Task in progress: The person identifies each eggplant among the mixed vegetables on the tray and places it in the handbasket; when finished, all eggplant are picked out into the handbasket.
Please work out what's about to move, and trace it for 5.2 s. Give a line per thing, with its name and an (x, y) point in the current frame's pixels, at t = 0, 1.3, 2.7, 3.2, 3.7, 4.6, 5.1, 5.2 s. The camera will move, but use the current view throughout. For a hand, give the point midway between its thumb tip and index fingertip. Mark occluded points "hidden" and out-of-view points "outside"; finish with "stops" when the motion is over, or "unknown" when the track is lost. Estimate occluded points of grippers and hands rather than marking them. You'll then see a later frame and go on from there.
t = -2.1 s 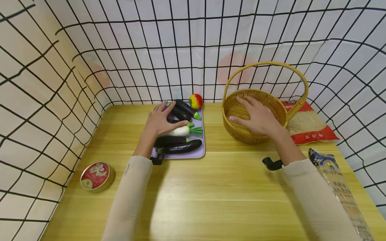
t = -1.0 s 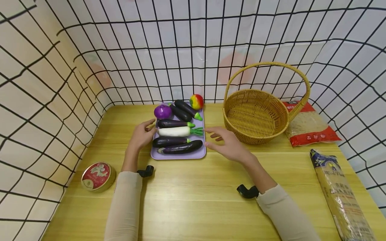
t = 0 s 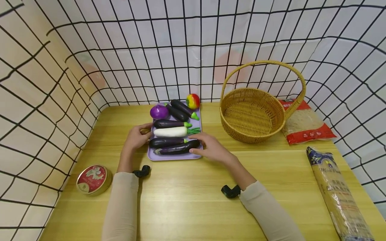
long dark eggplant with purple stem: (179, 149) (191, 140) (250, 109) stops
right hand: (192, 144) (206, 139) (262, 110) (261, 109) (260, 107) (240, 115) (209, 130) (205, 132)

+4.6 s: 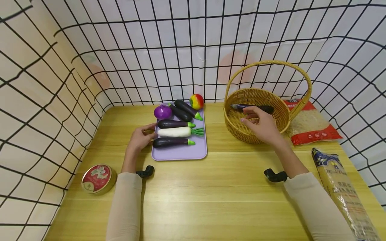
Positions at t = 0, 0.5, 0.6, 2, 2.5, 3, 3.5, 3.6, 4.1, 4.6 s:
dark eggplant with green stem: (172, 142) (172, 142) (172, 142) (171, 145) (171, 144) (173, 143) (188, 135) (192, 133) (215, 123) (241, 115)
right hand: (244, 115) (213, 130) (209, 132) (187, 144) (182, 145) (186, 143) (201, 134) (205, 133) (227, 124) (251, 117)

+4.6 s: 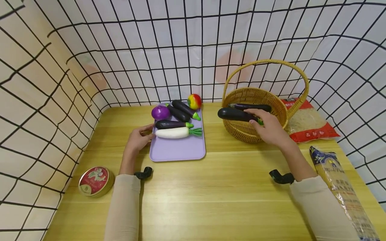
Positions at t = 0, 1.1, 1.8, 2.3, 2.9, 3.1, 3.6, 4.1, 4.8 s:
dark eggplant with green stem: (238, 115) (247, 115) stops
right hand: (249, 116) (256, 113) (253, 112) (232, 116) (205, 120) (201, 123) (194, 126) (187, 125) (188, 127)

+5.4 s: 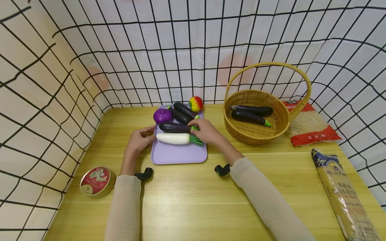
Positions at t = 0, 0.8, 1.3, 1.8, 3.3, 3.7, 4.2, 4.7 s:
dark eggplant with green stem: (177, 128) (209, 120) (233, 118) (249, 118) (248, 125) stops
right hand: (192, 128) (225, 122) (249, 121) (264, 122) (259, 121) (246, 118) (217, 118) (200, 120)

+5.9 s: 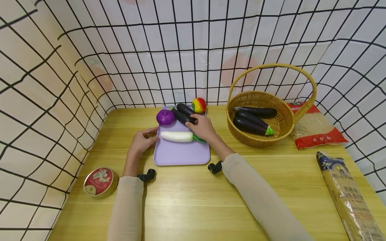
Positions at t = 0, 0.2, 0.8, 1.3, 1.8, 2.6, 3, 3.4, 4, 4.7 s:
dark eggplant with green stem: (183, 117) (183, 117) (186, 115) (195, 117) (217, 120) (256, 124) (258, 130) (257, 133) stops
right hand: (191, 119) (192, 120) (197, 120) (209, 120) (233, 122) (271, 128) (270, 131) (268, 131) (257, 124) (215, 124)

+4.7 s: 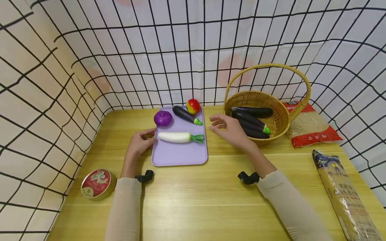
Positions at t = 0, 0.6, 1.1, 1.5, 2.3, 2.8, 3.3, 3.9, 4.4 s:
dark eggplant with green stem: (186, 115) (186, 115) (187, 115) (186, 115) (184, 116) (192, 115) (210, 113) (244, 111) (252, 108)
right hand: (212, 124) (199, 120) (196, 119) (195, 119) (195, 120) (204, 118) (223, 117) (257, 116) (265, 113)

